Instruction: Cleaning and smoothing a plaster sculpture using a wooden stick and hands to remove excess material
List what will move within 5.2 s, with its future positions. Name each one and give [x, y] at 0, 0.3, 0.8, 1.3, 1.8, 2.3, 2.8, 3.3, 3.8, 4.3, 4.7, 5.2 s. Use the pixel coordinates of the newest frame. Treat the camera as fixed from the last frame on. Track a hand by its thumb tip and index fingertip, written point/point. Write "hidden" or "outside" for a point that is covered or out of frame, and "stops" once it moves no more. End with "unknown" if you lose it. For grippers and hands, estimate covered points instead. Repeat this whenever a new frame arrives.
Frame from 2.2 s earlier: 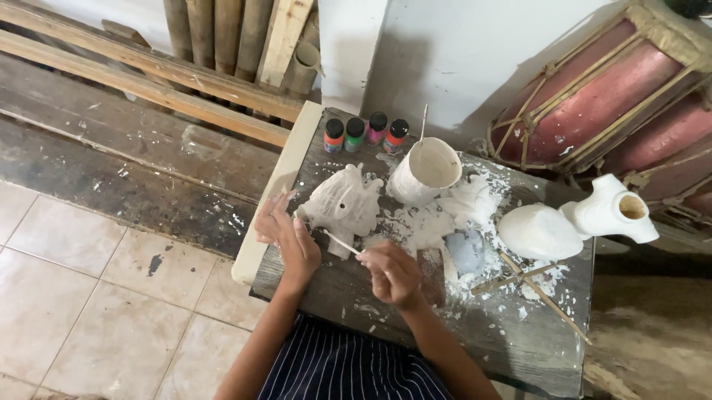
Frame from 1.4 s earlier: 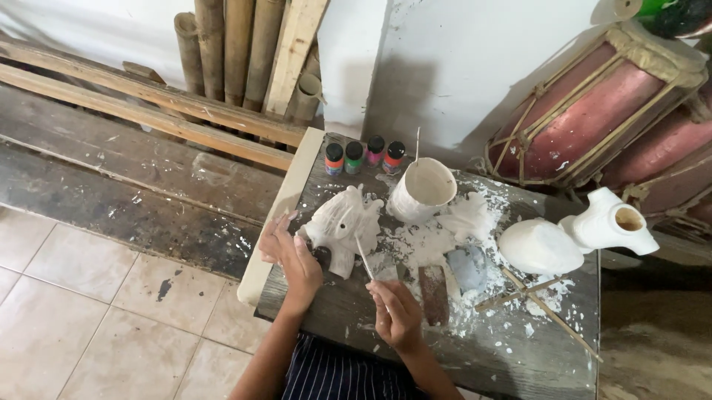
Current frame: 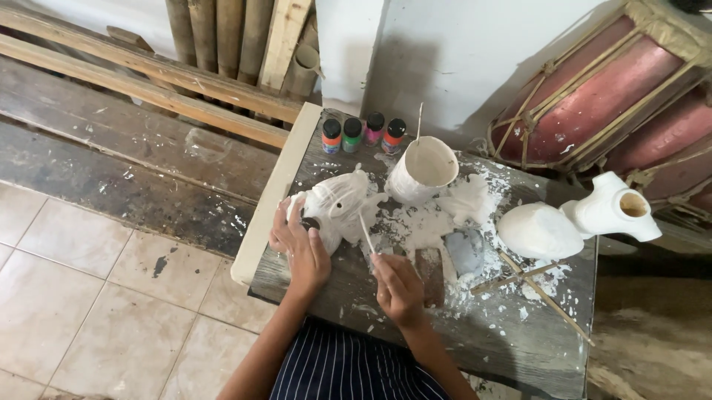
thin white-coated stick: [369, 241] [365, 246] [373, 230] [399, 216] [371, 248] [463, 188] [437, 164] [454, 163] [412, 240] [376, 244] [372, 252] [376, 244]
left hand: [314, 230]/[302, 201] [314, 229]/[303, 201] [314, 230]/[304, 201] [314, 229]/[305, 201] [312, 231]/[304, 201] [309, 235]/[300, 201] [311, 237]/[301, 202] [313, 238]/[302, 205] [302, 234]/[294, 203] stops
right hand: [377, 268]/[371, 258] [394, 262]/[381, 257] [391, 251]/[381, 245] [429, 227]/[413, 224] [401, 259]/[389, 255] [503, 217]/[491, 209] [436, 171]/[434, 179] [452, 157]/[449, 159] [459, 242]/[441, 244] [407, 244]/[392, 249] [404, 247]/[388, 252] [411, 247]/[394, 251]

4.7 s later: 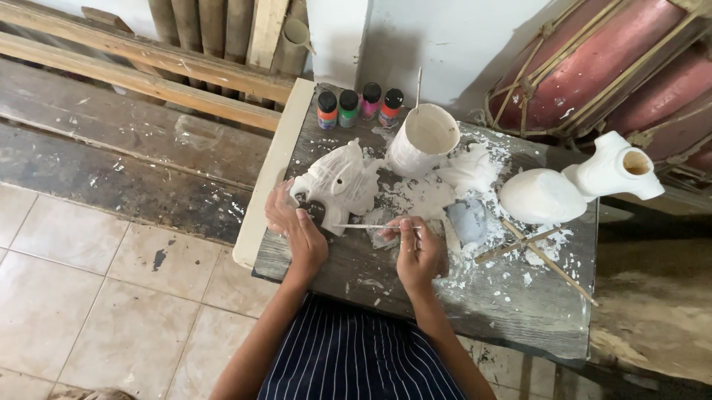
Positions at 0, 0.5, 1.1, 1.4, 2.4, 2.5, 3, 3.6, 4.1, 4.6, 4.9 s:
right hand: [407, 220]/[391, 226] [414, 220]/[397, 225] [419, 221]/[402, 229] [420, 222]/[405, 229] [415, 224]/[400, 231] [414, 225]/[399, 233] [407, 225]/[392, 233] [406, 216]/[389, 221] [417, 216]/[400, 220] [411, 218]/[395, 224] [401, 223]/[387, 229]

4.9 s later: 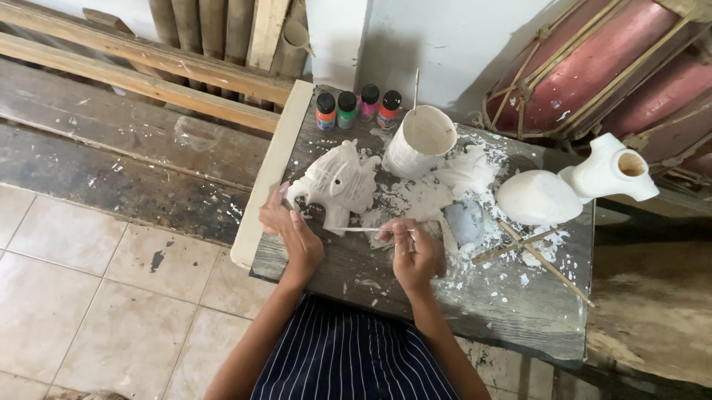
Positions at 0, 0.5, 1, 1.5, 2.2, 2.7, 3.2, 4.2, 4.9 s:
thin white-coated stick: [368, 229] [377, 230] [385, 227] [390, 219] [386, 217] [412, 203] [446, 131] [407, 195] [403, 188]
left hand: [289, 213]/[287, 184] [290, 212]/[286, 183] [291, 210]/[286, 181] [291, 207]/[286, 180] [293, 207]/[286, 181] [293, 208]/[289, 184] [296, 207]/[291, 183] [305, 204]/[295, 182] [309, 206]/[298, 182]
right hand: [399, 222]/[385, 228] [409, 221]/[392, 227] [416, 219]/[400, 226] [422, 217]/[406, 223] [418, 213]/[403, 218] [456, 213]/[442, 210] [443, 136]/[440, 132] [451, 204]/[439, 205] [438, 195]/[421, 194]

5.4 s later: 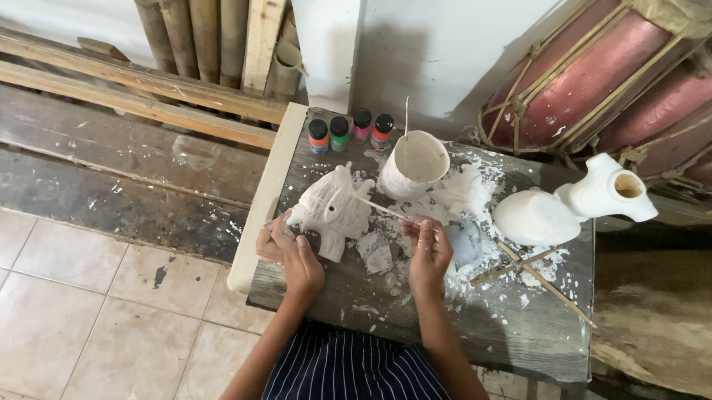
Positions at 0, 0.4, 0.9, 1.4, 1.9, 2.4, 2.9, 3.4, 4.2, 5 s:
thin white-coated stick: [390, 212] [389, 218] [386, 223] [384, 228] [394, 218] [400, 212] [402, 219] [395, 226] [391, 210] [384, 222]

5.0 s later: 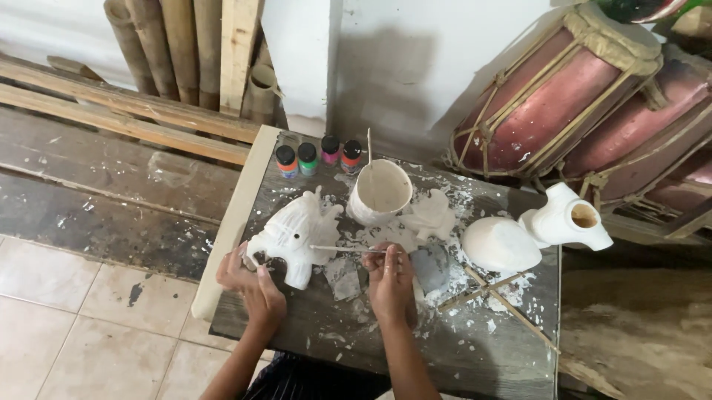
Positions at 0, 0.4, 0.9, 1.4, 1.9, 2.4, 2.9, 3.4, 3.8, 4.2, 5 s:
thin white-coated stick: [347, 250] [349, 248] [351, 248] [414, 202] [392, 183] [393, 212] [323, 227] [319, 237] [317, 248] stops
left hand: [259, 269]/[245, 248] [257, 266]/[248, 249] [252, 269]/[238, 253] [262, 268]/[239, 251] [268, 268]/[255, 252] [267, 266]/[258, 251] [267, 269]/[259, 253] [263, 269]/[256, 254] stops
right hand: [391, 250]/[378, 249] [391, 252]/[375, 248] [390, 256]/[376, 254] [453, 209]/[442, 207] [383, 187]/[379, 185] [442, 224]/[430, 219] [356, 237]/[345, 232] [358, 248]/[346, 242] [361, 250]/[346, 248] [358, 250]/[344, 248] [355, 248]/[342, 247]

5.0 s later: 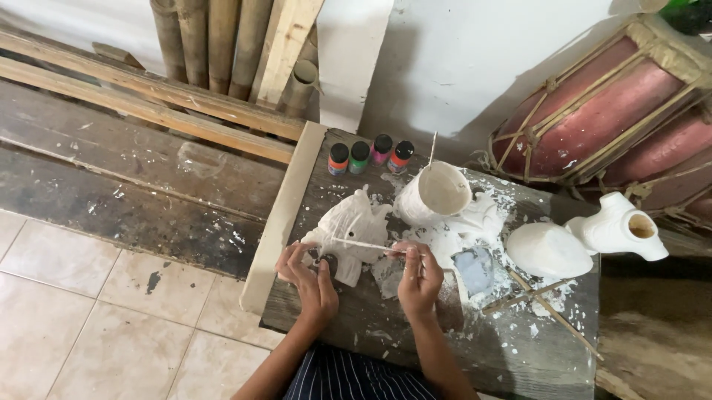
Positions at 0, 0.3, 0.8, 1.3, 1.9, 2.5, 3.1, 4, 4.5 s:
thin white-coated stick: [370, 246] [369, 239] [367, 224] [363, 232] [368, 234] [376, 236] [383, 235] [391, 224] [378, 238]
right hand: [415, 247]/[400, 245] [413, 239]/[396, 238] [405, 234]/[390, 233] [400, 237]/[384, 238] [408, 243]/[391, 243] [420, 244]/[403, 244] [428, 242]/[408, 242] [431, 238]/[413, 235] [425, 238]/[407, 240]

